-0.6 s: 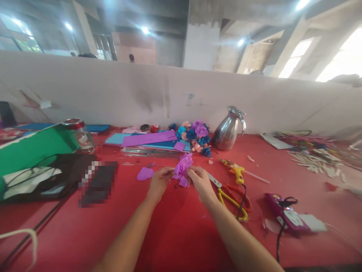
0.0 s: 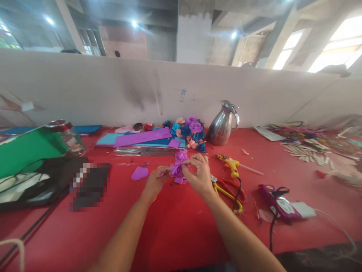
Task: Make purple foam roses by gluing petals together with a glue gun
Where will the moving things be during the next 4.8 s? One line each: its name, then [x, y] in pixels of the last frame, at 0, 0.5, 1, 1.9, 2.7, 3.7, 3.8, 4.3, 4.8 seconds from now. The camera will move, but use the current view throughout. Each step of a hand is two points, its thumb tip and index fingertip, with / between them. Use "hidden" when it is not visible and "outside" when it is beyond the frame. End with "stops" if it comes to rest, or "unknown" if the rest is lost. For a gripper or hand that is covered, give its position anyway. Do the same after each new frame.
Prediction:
purple foam rose: [178, 169] [177, 172] [181, 179] [172, 164] [172, 166] [170, 173] [169, 171] [171, 181] [169, 182]
left hand: [174, 172]/[176, 173] [178, 176]/[180, 177] [182, 182]/[181, 183] [169, 169]/[171, 168] [171, 172]/[174, 169] [171, 182]/[171, 179] [168, 180]/[167, 177] [163, 181]/[165, 177] [157, 185]/[160, 184]
right hand: [184, 166]/[181, 167] [184, 165]/[180, 167] [182, 171]/[180, 174] [181, 171]/[178, 168] [178, 172]/[174, 173] [171, 184]/[170, 181] [171, 183]/[171, 182] [172, 185]/[171, 185] [170, 187]/[170, 186]

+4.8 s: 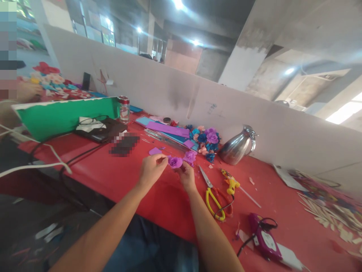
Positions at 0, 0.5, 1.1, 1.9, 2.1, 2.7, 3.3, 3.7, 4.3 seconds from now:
left hand: [167, 158]/[169, 160] [167, 160]/[169, 158] [167, 159]/[169, 161] [165, 157]/[168, 157] [165, 159]/[166, 158] [168, 155]/[167, 162] [171, 169]/[172, 175] [173, 170]/[172, 178] [172, 168]/[168, 177]

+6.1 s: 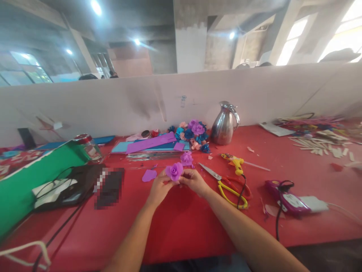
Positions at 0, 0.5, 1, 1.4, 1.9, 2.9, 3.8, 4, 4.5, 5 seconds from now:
purple foam rose: [175, 172] [168, 165] [174, 166] [176, 172] [175, 168] [177, 175] [173, 174] [171, 173] [180, 181] [184, 188]
left hand: [179, 179]/[180, 180] [173, 175]/[174, 178] [175, 175]/[176, 179] [174, 178]/[173, 186] [177, 178]/[180, 181] [171, 179]/[178, 179] [171, 176]/[174, 180] [170, 176]/[174, 179] [180, 182]/[180, 189] [181, 188]/[184, 194]
right hand: [177, 179]/[178, 181] [180, 173]/[179, 174] [180, 173]/[178, 173] [178, 178]/[176, 178] [176, 177]/[177, 178] [181, 171]/[178, 173] [183, 168]/[182, 174] [184, 167]/[184, 175] [184, 168]/[180, 175] [181, 178]/[181, 184]

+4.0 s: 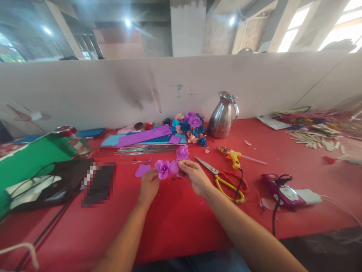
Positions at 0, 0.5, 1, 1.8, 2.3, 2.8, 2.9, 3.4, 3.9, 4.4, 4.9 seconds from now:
purple foam rose: [165, 168] [174, 177] [179, 184] [180, 189] [180, 190] [176, 173] [173, 168] [171, 166] [171, 169] [169, 168] [168, 169]
left hand: [164, 171]/[168, 174] [174, 179]/[175, 185] [176, 184]/[178, 190] [178, 186]/[178, 195] [179, 188]/[178, 197] [174, 180]/[174, 185] [169, 175]/[172, 175] [165, 174]/[169, 174] [167, 173]/[171, 172] [167, 173]/[170, 171] [167, 172]/[169, 170]
right hand: [179, 162]/[179, 171] [179, 164]/[174, 171] [175, 175]/[176, 181] [176, 182]/[176, 186] [180, 174]/[175, 173] [187, 155]/[186, 158] [189, 155]/[188, 159] [178, 167]/[177, 169] [176, 167]/[176, 170] [176, 168]/[175, 170] [176, 174]/[176, 164]

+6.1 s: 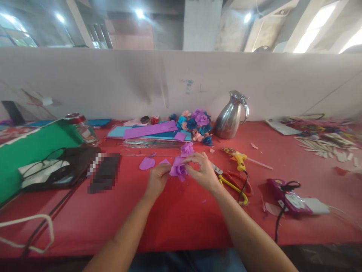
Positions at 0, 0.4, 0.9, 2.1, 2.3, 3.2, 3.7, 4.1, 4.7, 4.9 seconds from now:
purple foam rose: [179, 168] [179, 171] [180, 180] [178, 175] [178, 171] [172, 163] [180, 169] [181, 172] [176, 167] [173, 165]
left hand: [171, 171]/[177, 174] [172, 171]/[178, 177] [180, 178]/[177, 185] [180, 176]/[177, 182] [179, 176]/[179, 177] [172, 168]/[174, 168] [175, 172]/[174, 177] [178, 174]/[176, 181] [177, 172]/[178, 173] [175, 170]/[175, 170]
right hand: [186, 166]/[180, 165] [183, 165]/[180, 168] [182, 168]/[183, 175] [182, 167]/[183, 173] [186, 160]/[188, 171] [184, 162]/[184, 163] [186, 165]/[184, 169] [184, 167]/[183, 174] [181, 166]/[182, 173] [187, 159]/[188, 171]

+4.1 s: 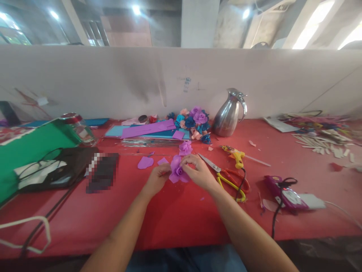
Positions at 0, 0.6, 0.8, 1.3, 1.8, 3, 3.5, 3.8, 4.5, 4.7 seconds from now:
purple foam rose: [179, 171] [174, 166] [171, 163] [153, 152] [158, 152] [163, 152] [166, 154] [160, 152] [159, 152] [157, 153]
yellow hot glue gun: [238, 156] [238, 156] [238, 156] [238, 156] [238, 156] [238, 156] [234, 156] [223, 156] [172, 155] [166, 159]
left hand: [176, 173]/[174, 179] [175, 171]/[175, 172] [173, 169]/[173, 168] [163, 161]/[162, 163] [165, 162]/[164, 162] [168, 162]/[166, 162] [165, 161]/[164, 161] [161, 160]/[161, 162] [159, 160]/[158, 166] [158, 160]/[158, 165]
right hand: [182, 166]/[181, 172] [178, 164]/[180, 171] [184, 157]/[186, 169] [181, 160]/[181, 171] [184, 161]/[182, 159] [181, 162]/[178, 161] [237, 162]/[238, 165] unknown

